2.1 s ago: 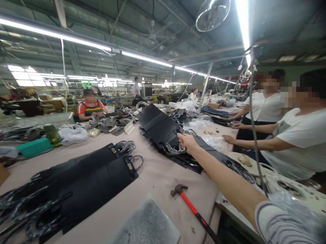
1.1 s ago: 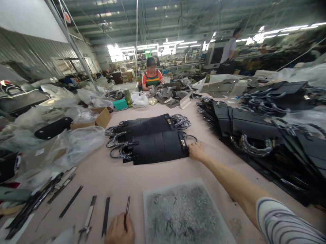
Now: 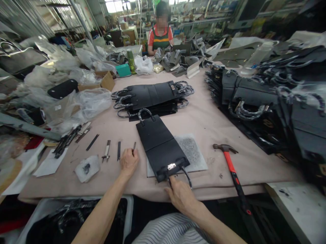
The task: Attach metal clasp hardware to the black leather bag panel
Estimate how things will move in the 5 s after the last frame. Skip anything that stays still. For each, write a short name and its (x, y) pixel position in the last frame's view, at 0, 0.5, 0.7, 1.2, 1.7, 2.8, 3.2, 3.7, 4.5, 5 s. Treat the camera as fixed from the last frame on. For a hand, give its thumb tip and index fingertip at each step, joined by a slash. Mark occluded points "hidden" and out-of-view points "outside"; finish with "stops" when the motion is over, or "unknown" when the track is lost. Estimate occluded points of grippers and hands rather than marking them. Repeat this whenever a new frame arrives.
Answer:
black leather bag panel with handles and clasp: (160, 146) (168, 147) (171, 136) (170, 137) (170, 140) (171, 142) stops
thin metal rod punch: (134, 148) (137, 149) (138, 150) (142, 151) stops
left hand: (135, 151)/(134, 152) (151, 126)/(148, 127) (156, 119)/(154, 118) (167, 157)/(167, 156) (167, 168)/(169, 169) (161, 172)/(169, 170) (162, 177)/(162, 165) (157, 174)/(154, 160) (133, 161)/(134, 158) (121, 152)/(119, 156)
right hand: (169, 188)/(169, 184) (170, 187)/(168, 184) (169, 184)/(169, 183) (177, 177)/(173, 173) (183, 166)/(181, 167) (192, 171)/(182, 159) (190, 169)/(186, 155) (188, 167)/(192, 150) (189, 169)/(192, 152) (188, 169)/(192, 152)

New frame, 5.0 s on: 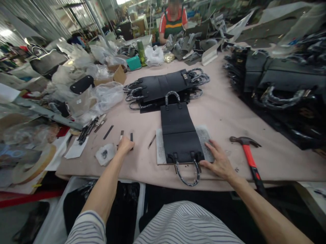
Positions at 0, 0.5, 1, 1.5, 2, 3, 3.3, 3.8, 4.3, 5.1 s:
silver two-pronged punch: (121, 136) (121, 136) (121, 136) (121, 136) (121, 136) (121, 136) (123, 140) (157, 148) (156, 154) (160, 154)
left hand: (133, 141)/(130, 144) (138, 146)/(136, 145) (172, 162)/(176, 165) (170, 154)/(170, 153) (139, 153)/(139, 153) (124, 142)/(121, 141) (125, 143)/(123, 142) (163, 151)/(162, 150) (164, 155)/(163, 154) (166, 156)/(166, 154)
right hand: (199, 159)/(204, 143) (200, 160)/(204, 144) (201, 157)/(193, 157) (195, 157)/(193, 152) (183, 156)/(181, 154) (184, 157)/(182, 155) (183, 157)/(182, 154) stops

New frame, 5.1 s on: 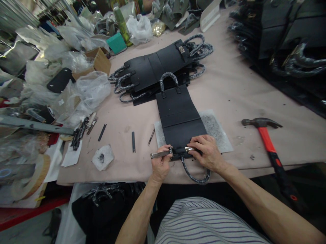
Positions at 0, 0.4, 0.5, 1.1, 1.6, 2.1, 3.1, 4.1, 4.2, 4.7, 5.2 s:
claw hammer with red and black handle: (270, 148) (270, 148) (270, 148) (270, 148) (270, 148) (270, 148) (271, 154) (221, 140) (247, 121) (247, 134) (252, 146)
silver two-pronged punch: (161, 154) (163, 157) (163, 156) (163, 156) (169, 152) (170, 154) (174, 150) (174, 149) (173, 149) (171, 150) (170, 149)
left hand: (170, 154)/(169, 152) (171, 155)/(171, 153) (171, 155)/(171, 153) (171, 155)/(171, 153) (174, 154)/(176, 151) (174, 154)/(176, 151) (176, 155)/(178, 152) (175, 154)/(178, 152) stops
right hand: (189, 149)/(188, 146) (190, 149)/(188, 146) (190, 149)/(188, 146) (190, 149)/(188, 146) (190, 149)/(188, 147) (190, 150)/(188, 148) (259, 148)/(270, 147) (223, 159)/(234, 163) (239, 140)/(248, 149) (226, 141)/(225, 131) (210, 149)/(202, 140)

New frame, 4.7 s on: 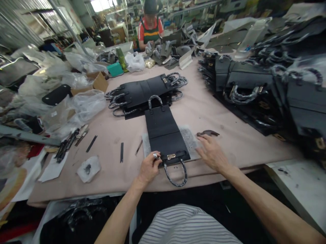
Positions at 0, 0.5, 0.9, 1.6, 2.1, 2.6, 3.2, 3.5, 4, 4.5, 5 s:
black leather bag panel with handles and clasp: (165, 134) (166, 132) (167, 133) (168, 133) (169, 131) (170, 131) (170, 131) (171, 131) (168, 132) stops
claw hammer with red and black handle: (214, 144) (219, 152) stops
silver two-pronged punch: (155, 157) (154, 156) (143, 151) (173, 154) (176, 159) (178, 158) (179, 159) (177, 158) (176, 160) (176, 159) (176, 155)
left hand: (158, 159)/(160, 157) (158, 158)/(159, 157) (151, 154)/(151, 154) (181, 154)/(180, 151) (184, 157)/(184, 153) (184, 156)/(186, 153) (184, 155)/(186, 153) (183, 155)/(185, 153) (182, 156)/(183, 154) (181, 156)/(184, 154) (182, 154)/(185, 152)
right hand: (197, 148)/(196, 141) (187, 156)/(181, 148) (188, 157)/(183, 151) (195, 161)/(185, 158) (194, 160)/(185, 158) (193, 160)/(185, 157) (194, 161)/(185, 157) (194, 160)/(187, 156) (186, 146)/(186, 146) (184, 147)/(185, 146) (187, 145)/(187, 145)

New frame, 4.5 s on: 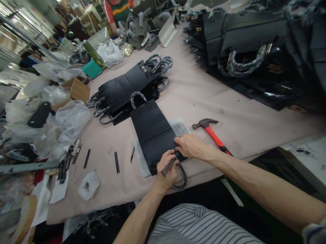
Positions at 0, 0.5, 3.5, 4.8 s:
silver two-pronged punch: (169, 166) (169, 161) (127, 147) (123, 165)
left hand: (175, 160)/(177, 158) (175, 157)/(177, 156) (137, 148)/(136, 150) (154, 170)/(158, 170)
right hand: (177, 147)/(179, 145) (181, 145)/(181, 144) (185, 164)/(176, 151) (178, 160)/(173, 160)

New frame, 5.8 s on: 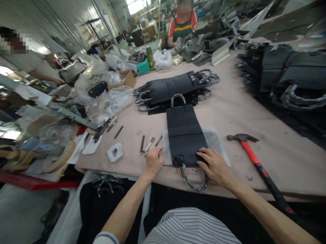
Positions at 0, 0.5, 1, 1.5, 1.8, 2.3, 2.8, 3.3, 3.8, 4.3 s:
flat dark steel punch: (142, 144) (142, 144) (142, 144) (142, 142) (141, 138) (169, 140) (181, 150) (181, 151) (184, 154) (185, 152)
left hand: (160, 150)/(163, 148) (153, 140)/(153, 140) (147, 144)/(145, 143) (144, 145)/(141, 144) (145, 140)/(142, 141) (177, 144)/(172, 141) (185, 155)/(184, 153) (185, 154)/(185, 153) (187, 155)/(187, 155) (188, 155)/(189, 154)
right hand: (199, 161)/(196, 154) (196, 161)/(195, 154) (196, 161)/(195, 154) (198, 160)/(193, 153) (197, 167)/(189, 162) (198, 166)/(188, 160) (200, 166)/(188, 160) (200, 167)/(190, 163) (203, 167)/(195, 162) (238, 161)/(243, 154)

